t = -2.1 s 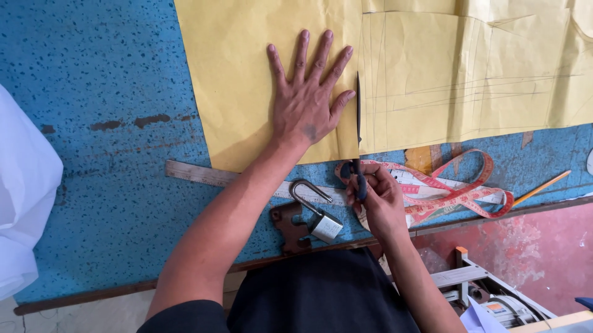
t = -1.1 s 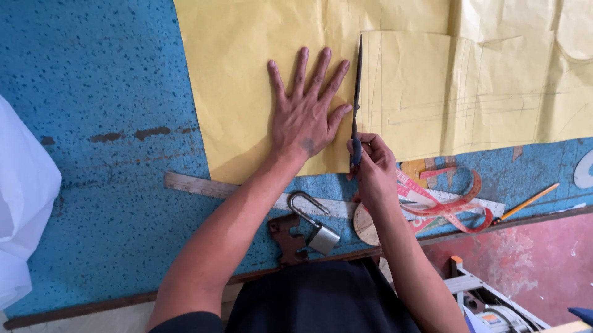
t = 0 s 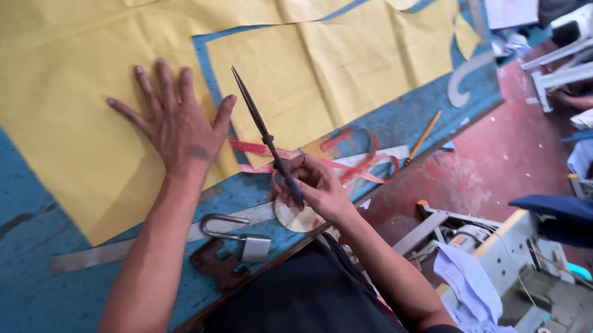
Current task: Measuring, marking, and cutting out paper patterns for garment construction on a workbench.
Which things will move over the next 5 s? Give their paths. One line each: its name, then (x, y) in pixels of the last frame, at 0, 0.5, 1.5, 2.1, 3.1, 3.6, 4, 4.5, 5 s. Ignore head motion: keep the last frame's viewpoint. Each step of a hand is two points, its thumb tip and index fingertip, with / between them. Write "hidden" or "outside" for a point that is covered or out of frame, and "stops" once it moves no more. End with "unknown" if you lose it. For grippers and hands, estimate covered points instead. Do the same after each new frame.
black metal scissors: (269, 142) (365, 156) (432, 59) (442, 34) (438, 2) stops
large yellow paper sheet: (102, 74) (102, 74) (102, 74) outside outside outside outside outside outside
yellow paper bodice pattern piece: (334, 79) (340, 75) outside stops
left hand: (232, 96)/(186, 66) (242, 95)/(220, 71) (245, 5)/outside outside outside unknown
right hand: (282, 179)/(286, 178) (373, 180)/(369, 176) (440, 89)/(441, 79) (452, 63)/(453, 52) outside outside outside outside outside

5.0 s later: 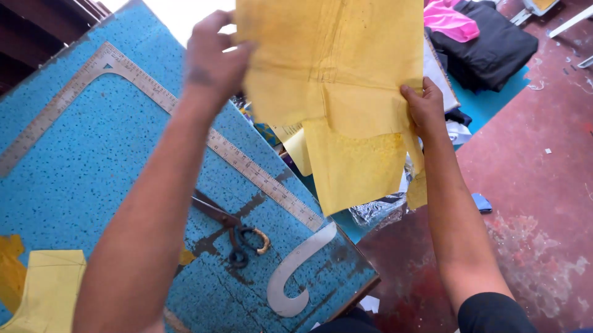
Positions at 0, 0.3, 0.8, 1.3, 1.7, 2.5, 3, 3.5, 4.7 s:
large yellow paper sheet: (338, 83) (360, 89) (375, 116) (337, 175) stops
yellow paper bodice pattern piece: (48, 291) (48, 291) (48, 291) outside outside (4, 302) (88, 296) (82, 295) (82, 295)
orange pencil: outside outside outside outside outside outside (78, 310) outside (191, 323)
short steel ruler: outside outside outside outside outside outside outside outside (176, 275)
left hand: (252, 45)/(252, 24) (394, 78)/(379, 52) (342, 204)/(339, 164) outside (130, 323)/(101, 311) outside outside outside outside
right hand: (400, 87)/(405, 76) (383, 96)/(389, 90) (415, 82)/(414, 83) (326, 207)/(313, 188) outside outside (106, 294)/(86, 276) outside (200, 322)/(203, 310)

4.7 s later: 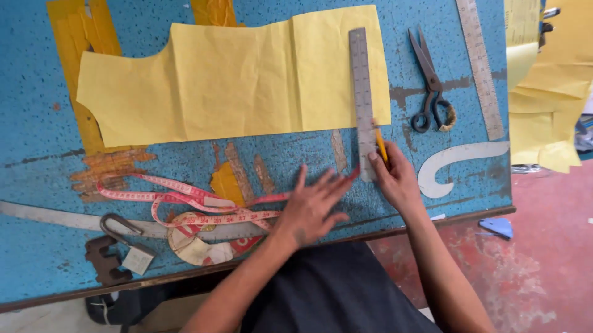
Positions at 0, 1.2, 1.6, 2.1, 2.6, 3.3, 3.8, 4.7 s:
orange pencil: (381, 146) (413, 106) (409, 109) (406, 108) (397, 139) (383, 142) (389, 140) (389, 152)
short steel ruler: (362, 104) (366, 88) (368, 85) (368, 85) (360, 78) (301, 92) (302, 117) (323, 126)
red and white measuring tape: (213, 202) (192, 199) stops
left hand: (355, 221)/(358, 179) (375, 104)/(372, 46) (378, 99)/(374, 41) (379, 102)/(371, 43) (375, 109)/(347, 79) (288, 133)/(270, 117) (285, 113)/(288, 113) (289, 124)/(284, 128)
right hand: (370, 154)/(367, 149) (399, 93)/(393, 85) (397, 96)/(391, 85) (393, 95)/(389, 83) (388, 128)/(388, 109) (378, 136)/(380, 113) (386, 132)/(391, 110) (411, 138)/(393, 126)

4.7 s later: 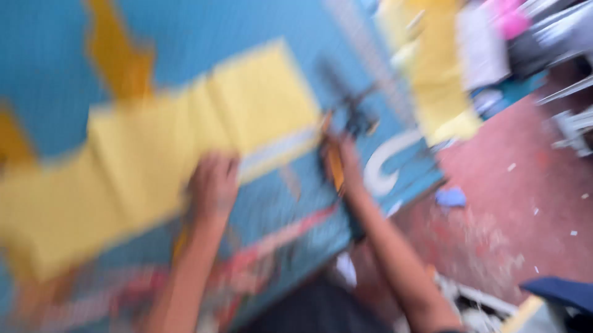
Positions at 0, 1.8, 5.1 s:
short steel ruler: (269, 154) (279, 149) (295, 137)
left hand: (236, 161)/(232, 165) (239, 159)/(233, 152) unknown
right hand: (347, 141)/(330, 136) (391, 322)/(390, 326) (395, 292)/(394, 303)

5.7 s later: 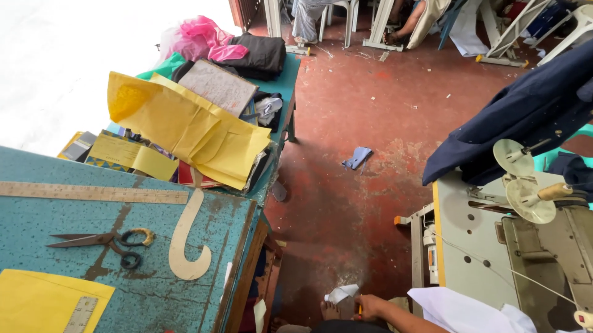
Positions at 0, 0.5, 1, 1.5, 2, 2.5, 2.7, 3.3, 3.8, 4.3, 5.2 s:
orange pencil: (359, 310) (330, 315) (318, 309) (262, 286) (139, 327) (142, 327) (142, 329) outside outside outside outside
short steel ruler: (81, 315) (81, 315) outside outside outside outside outside outside outside outside outside
right hand: (351, 323)/(356, 314) (332, 331)/(333, 330) (311, 314)/(316, 312) (244, 281)/(242, 285) (126, 329)/(122, 331) (131, 326)/(122, 316) (130, 327)/(121, 314) outside outside outside outside

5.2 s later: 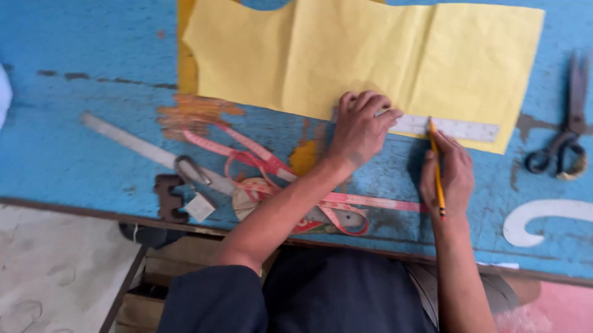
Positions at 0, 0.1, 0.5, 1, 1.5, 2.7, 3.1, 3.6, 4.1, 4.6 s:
yellow paper bodice pattern piece: (361, 65) (361, 65) (377, 75) (425, 75) (425, 73) (342, 65) stops
orange pencil: (437, 168) (434, 169) (430, 171) (433, 170) (433, 181) (436, 166) (435, 166) (411, 181) (409, 181) (397, 175)
left hand: (395, 119)/(397, 113) (361, 99)/(360, 82) (227, 64)/(206, 54) (388, 137)/(416, 122) (388, 141)/(407, 121) (373, 116)/(372, 107) (374, 114)/(373, 107) (373, 116)/(371, 108) stops
right hand: (433, 153)/(435, 135) (433, 151)/(434, 136) (430, 153)/(431, 139) (432, 153)/(434, 137) (431, 154)/(434, 139) (429, 152)/(436, 132) (429, 153)/(438, 132) (401, 161)/(405, 148) (405, 158)/(404, 146) (388, 158)/(386, 144)

